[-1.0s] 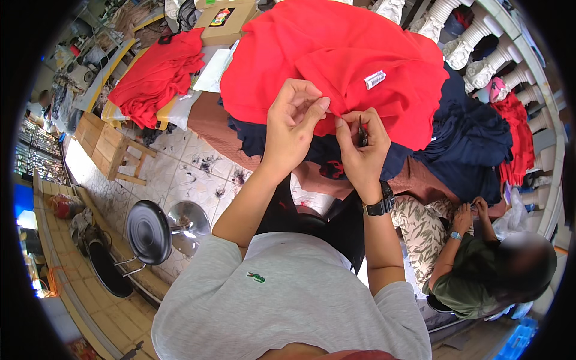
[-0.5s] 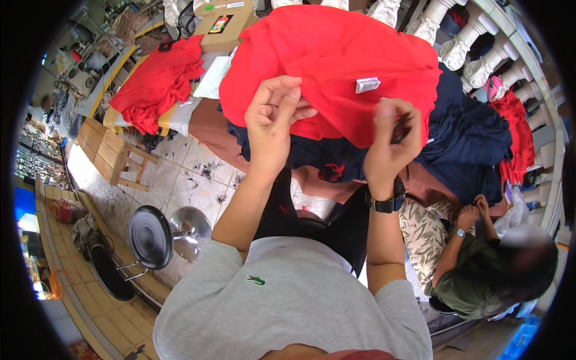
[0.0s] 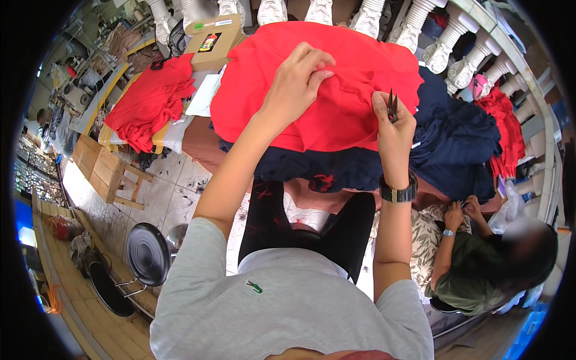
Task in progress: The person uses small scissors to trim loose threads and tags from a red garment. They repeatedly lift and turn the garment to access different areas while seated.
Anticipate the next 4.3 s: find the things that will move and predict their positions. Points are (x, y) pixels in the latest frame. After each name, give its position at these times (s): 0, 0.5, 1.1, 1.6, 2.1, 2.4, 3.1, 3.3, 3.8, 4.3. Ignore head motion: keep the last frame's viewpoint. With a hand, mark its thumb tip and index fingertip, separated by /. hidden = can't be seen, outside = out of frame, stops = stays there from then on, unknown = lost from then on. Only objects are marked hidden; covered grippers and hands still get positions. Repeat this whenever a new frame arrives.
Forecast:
red shirt with white tag: (328, 90) (339, 75) (339, 79) (343, 80) (339, 74) (339, 75) (328, 88) (335, 88) (326, 94) (322, 99)
small black thread scissors: (392, 108) (395, 114) (371, 104) (364, 119) (343, 122) (344, 120) (397, 139) (398, 125) (372, 173) (369, 182)
left hand: (323, 69)/(328, 63) (357, 98)/(354, 90) (336, 93)/(338, 86) (335, 88)/(331, 91) (334, 94)/(330, 97) (335, 97)/(332, 100) (300, 72)/(300, 56) (316, 88)/(325, 70) (239, 86)/(240, 78) (296, 156)/(277, 151)
right hand: (375, 96)/(372, 96) (379, 101)/(375, 100) (366, 97)/(371, 95) (347, 107)/(346, 109) (352, 103)/(333, 119) (350, 101)/(338, 119) (375, 118)/(387, 112) (374, 110)/(389, 104) (363, 169)/(372, 164) (357, 177)/(364, 167)

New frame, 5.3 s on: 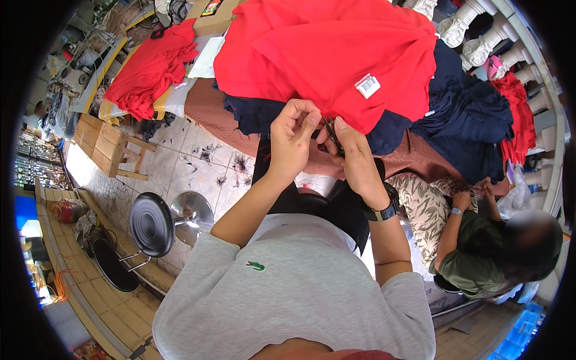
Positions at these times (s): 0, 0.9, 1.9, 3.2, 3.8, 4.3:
red shirt with white tag: (328, 54) (328, 55) (337, 47) (341, 40) (345, 64) (354, 59)
small black thread scissors: (333, 135) (332, 133) (403, 147) (461, 45) (435, 62) (444, 56)
left hand: (320, 113)/(316, 113) (318, 128)/(313, 128) (295, 79)/(287, 49) (317, 88)/(348, 77) (402, 46)/(402, 32) (401, 24)/(398, 29)
right hand: (341, 117)/(322, 141) (336, 117)/(333, 150) (381, 136)/(386, 122) (456, 46)/(452, 30) (411, 54)/(424, 55) (431, 46)/(438, 47)

